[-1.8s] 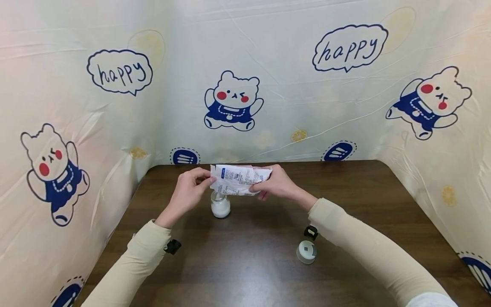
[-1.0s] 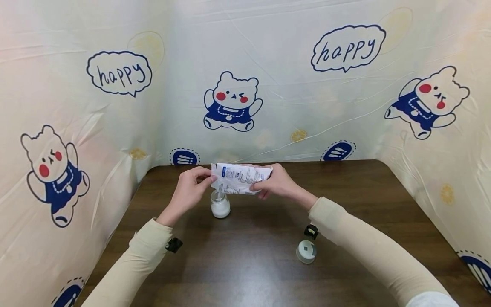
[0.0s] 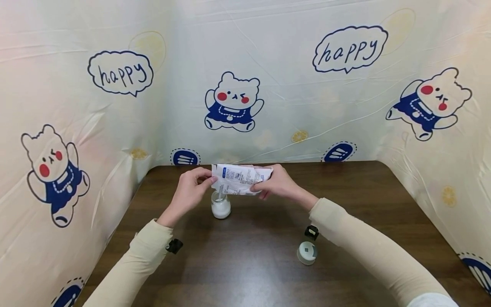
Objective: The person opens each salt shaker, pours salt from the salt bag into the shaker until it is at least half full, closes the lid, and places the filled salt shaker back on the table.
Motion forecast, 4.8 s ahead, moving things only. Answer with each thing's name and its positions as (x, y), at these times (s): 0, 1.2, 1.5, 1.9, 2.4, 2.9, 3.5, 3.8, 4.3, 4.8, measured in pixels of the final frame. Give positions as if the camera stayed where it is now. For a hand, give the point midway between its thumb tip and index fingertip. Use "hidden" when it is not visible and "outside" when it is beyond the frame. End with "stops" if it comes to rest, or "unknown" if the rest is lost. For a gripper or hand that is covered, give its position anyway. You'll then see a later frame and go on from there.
white and blue salt bag: (239, 179) (238, 180) (239, 179) (240, 179) (241, 179) (244, 183) (245, 189) (246, 191) (247, 196) (250, 201)
left hand: (208, 178) (207, 179) (208, 179) (209, 178) (211, 175) (215, 172) (224, 172) (227, 174) (232, 178) (237, 183)
right hand: (244, 185) (243, 186) (244, 186) (244, 186) (244, 187) (244, 193) (248, 205) (247, 207) (246, 210) (254, 206)

